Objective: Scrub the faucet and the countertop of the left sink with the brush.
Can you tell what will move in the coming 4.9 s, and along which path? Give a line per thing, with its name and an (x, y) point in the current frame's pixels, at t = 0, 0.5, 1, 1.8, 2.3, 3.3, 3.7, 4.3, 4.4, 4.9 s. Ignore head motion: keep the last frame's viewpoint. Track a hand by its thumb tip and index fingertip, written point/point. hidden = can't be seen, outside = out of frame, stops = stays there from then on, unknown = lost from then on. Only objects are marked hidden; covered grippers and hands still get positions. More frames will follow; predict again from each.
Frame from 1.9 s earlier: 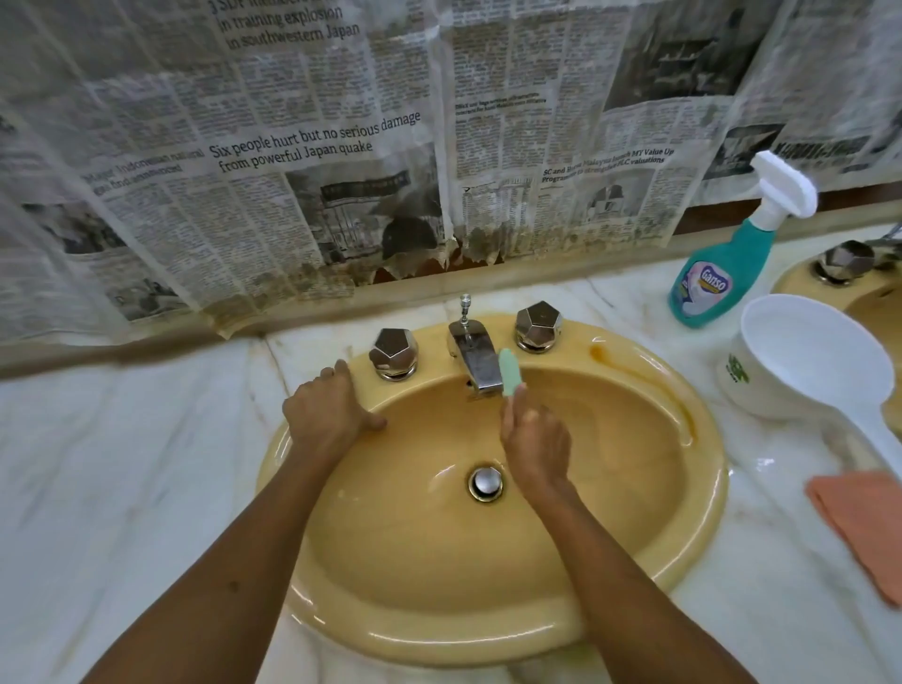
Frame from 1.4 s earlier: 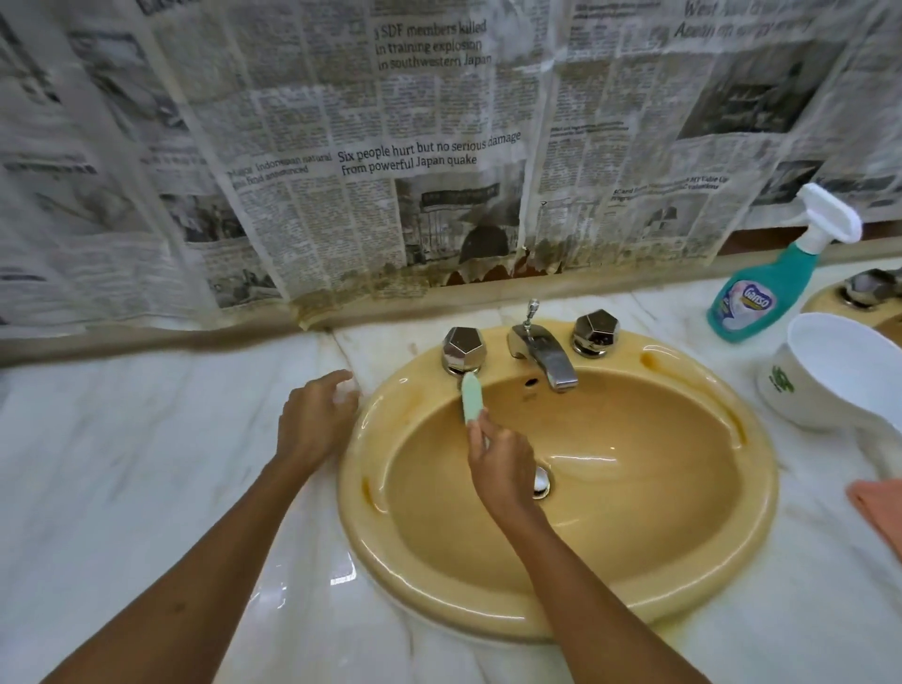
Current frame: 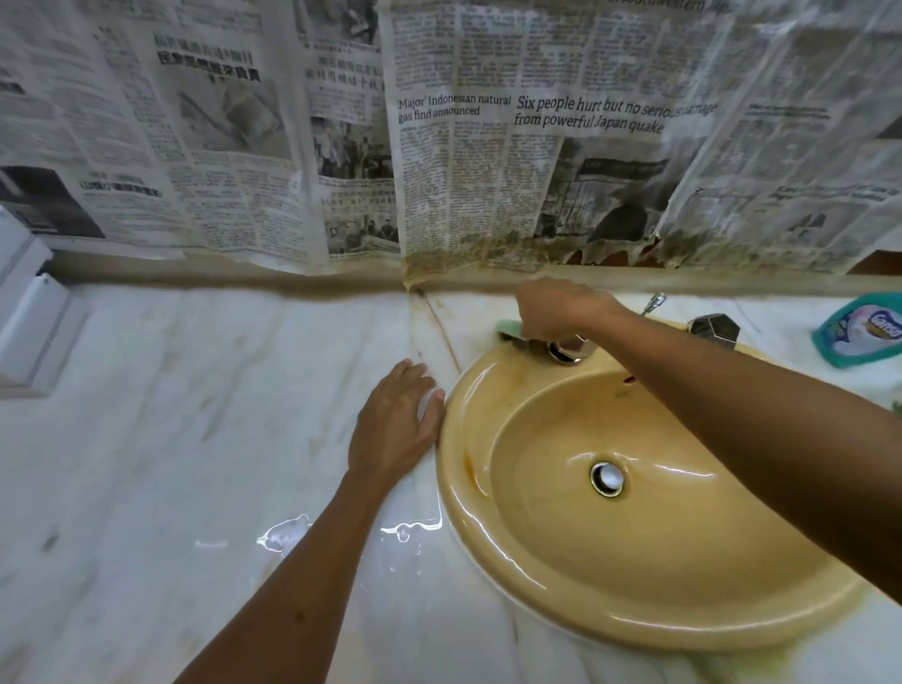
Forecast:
mint green scrub brush: (512, 331) (497, 341) (543, 374) (501, 365) (475, 369) (565, 371) (527, 402) (503, 423) (535, 382) (501, 377)
right hand: (528, 319)/(533, 321) (512, 343)/(516, 336) (556, 384)/(556, 390) (528, 379)/(525, 378) (501, 370)/(505, 372) (576, 395)/(574, 381) (546, 423)/(534, 407) (524, 436)/(517, 430) (562, 394)/(553, 396) (539, 386)/(531, 379)

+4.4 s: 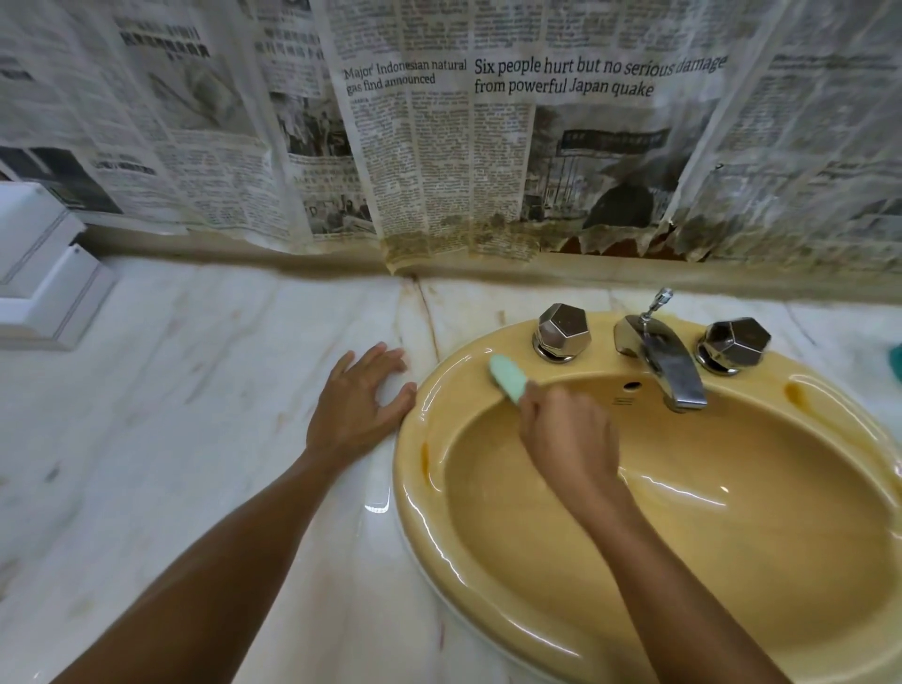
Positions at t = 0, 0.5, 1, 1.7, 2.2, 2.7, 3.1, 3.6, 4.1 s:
mint green scrub brush: (509, 378) (470, 369) (438, 357) (491, 344) (467, 363) (462, 415) (477, 377) (463, 333) (434, 366)
left hand: (410, 384)/(405, 367) (410, 384)/(405, 367) (411, 383)/(405, 363) (391, 371)/(399, 364) (412, 385)/(405, 369) (414, 385)/(405, 368) (415, 385)/(404, 364) (394, 385)/(391, 364) (385, 385)/(391, 363)
right hand: (535, 393)/(530, 395) (508, 382)/(504, 374) (460, 353)/(463, 339) (506, 323)/(494, 316) (482, 341)/(484, 340) (490, 379)/(493, 383) (490, 358)/(497, 349) (472, 316)/(496, 327) (437, 330)/(458, 318)

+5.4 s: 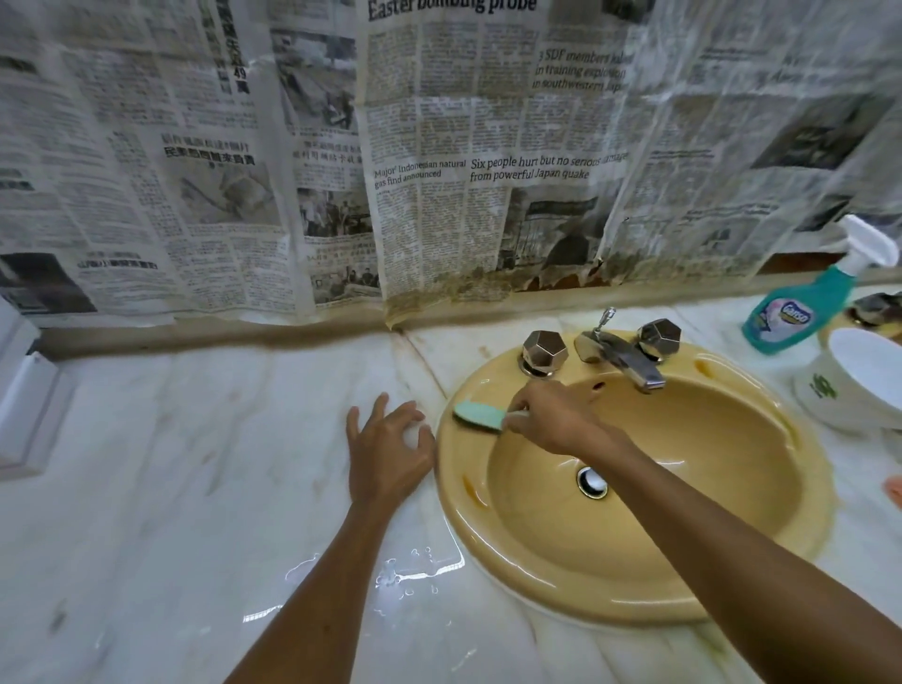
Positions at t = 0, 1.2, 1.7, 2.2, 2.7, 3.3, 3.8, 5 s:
mint green scrub brush: (482, 416) (539, 389) (502, 405) (460, 388) (453, 422) (452, 410) (455, 407) (482, 441)
left hand: (421, 429)/(422, 420) (448, 429)/(429, 425) (448, 428)/(426, 413) (447, 428)/(425, 413) (399, 424)/(408, 406) (410, 445)/(406, 422) (426, 481)/(425, 449) (438, 480)/(429, 438)
right hand: (509, 417)/(516, 425) (547, 409)/(542, 420) (524, 415)/(536, 431) (486, 384)/(493, 374) (477, 417)/(493, 408) (475, 409)/(489, 403) (477, 414)/(491, 423) (511, 465)/(492, 430)

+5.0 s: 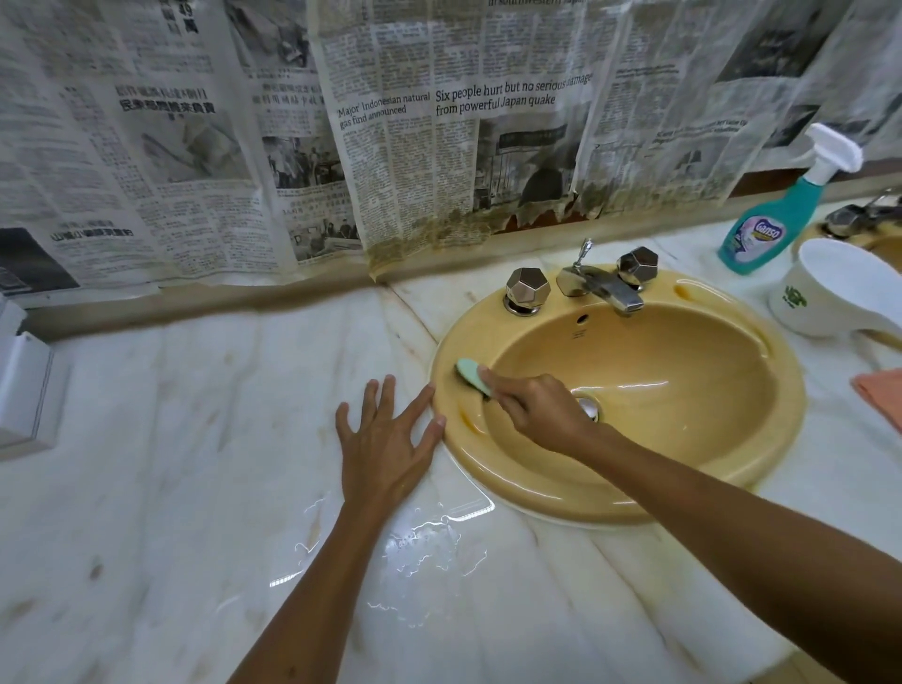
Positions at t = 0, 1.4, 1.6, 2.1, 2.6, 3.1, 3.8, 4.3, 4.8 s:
mint green scrub brush: (474, 377) (476, 425) (468, 348) (451, 320) (427, 354) (421, 394) (472, 424) (487, 431) (515, 322)
left hand: (436, 415)/(424, 380) (434, 423)/(423, 387) (435, 426)/(421, 395) (436, 427)/(419, 402) (375, 422)/(386, 398) (370, 430)/(386, 399) (448, 446)/(419, 393) (460, 454)/(425, 391) (460, 449)/(424, 395)
right hand: (503, 396)/(482, 366) (494, 427)/(479, 409) (488, 352)/(480, 340) (474, 324)/(470, 314) (447, 356)/(445, 342) (443, 391)/(439, 380) (491, 432)/(475, 416) (509, 435)/(497, 418) (518, 339)/(522, 338)

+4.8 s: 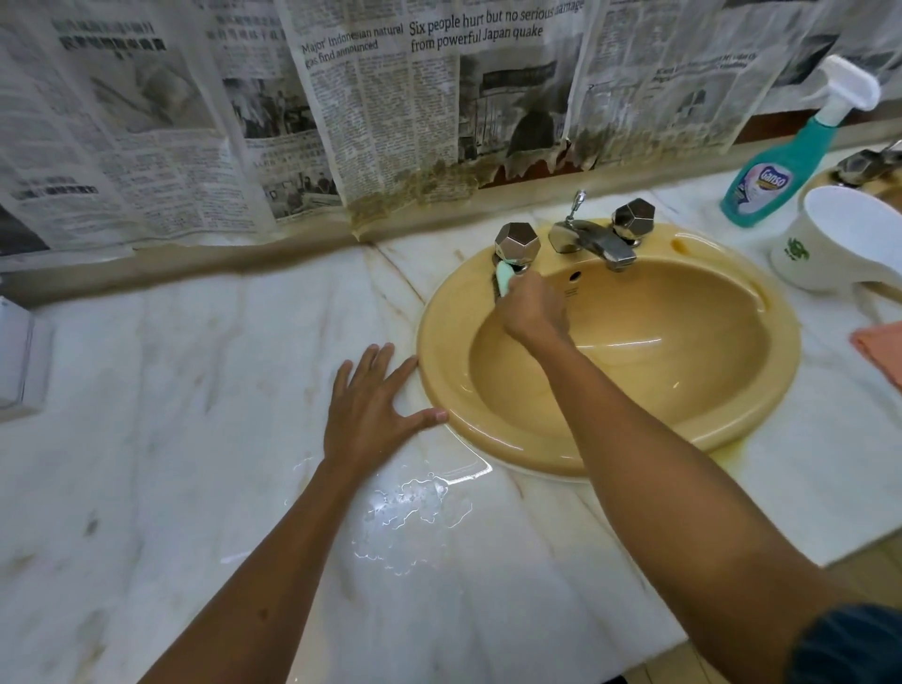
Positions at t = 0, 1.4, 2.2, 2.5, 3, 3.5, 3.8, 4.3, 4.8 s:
mint green scrub brush: (503, 279) (444, 385) (444, 436) (410, 393) (432, 414) (450, 437) (474, 455) (460, 398) (476, 404)
left hand: (445, 408)/(411, 355) (413, 390)/(405, 364) (359, 397)/(389, 379) (352, 398)/(382, 370) (355, 398)/(381, 370) (404, 408)/(415, 366) (412, 404)/(415, 367) (431, 406)/(415, 366) (435, 406)/(415, 365)
right hand: (506, 296)/(511, 296) (462, 389)/(449, 370) (453, 488)/(459, 492) (410, 434)/(419, 462) (431, 451)/(444, 487) (461, 472)/(473, 514) (503, 487)/(524, 520) (492, 395)/(488, 404) (511, 401)/(524, 421)

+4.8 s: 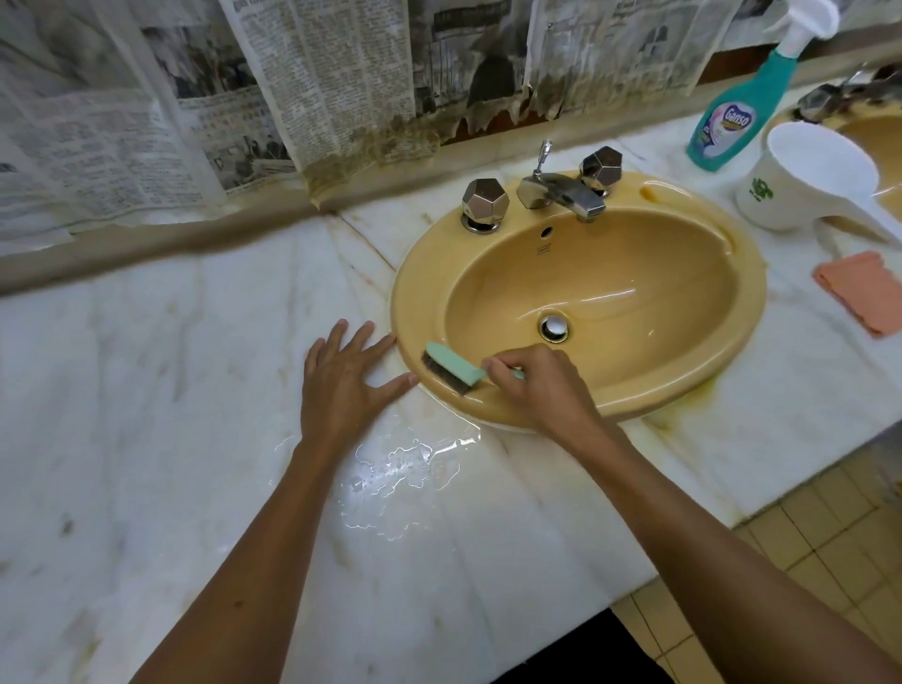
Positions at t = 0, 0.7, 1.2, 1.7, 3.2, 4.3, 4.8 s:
mint green scrub brush: (455, 367) (548, 383) (504, 376) (470, 376) (509, 427) (504, 379) (520, 377)
left hand: (414, 373)/(390, 334) (414, 372)/(390, 336) (415, 373)/(390, 336) (411, 373)/(390, 336) (417, 346)/(405, 317) stops
right hand: (490, 360)/(504, 380) (577, 367)/(606, 384) (540, 361)/(543, 376) (506, 376)/(518, 401) (522, 466)/(550, 469) (529, 358)/(526, 367) (544, 361)/(542, 370)

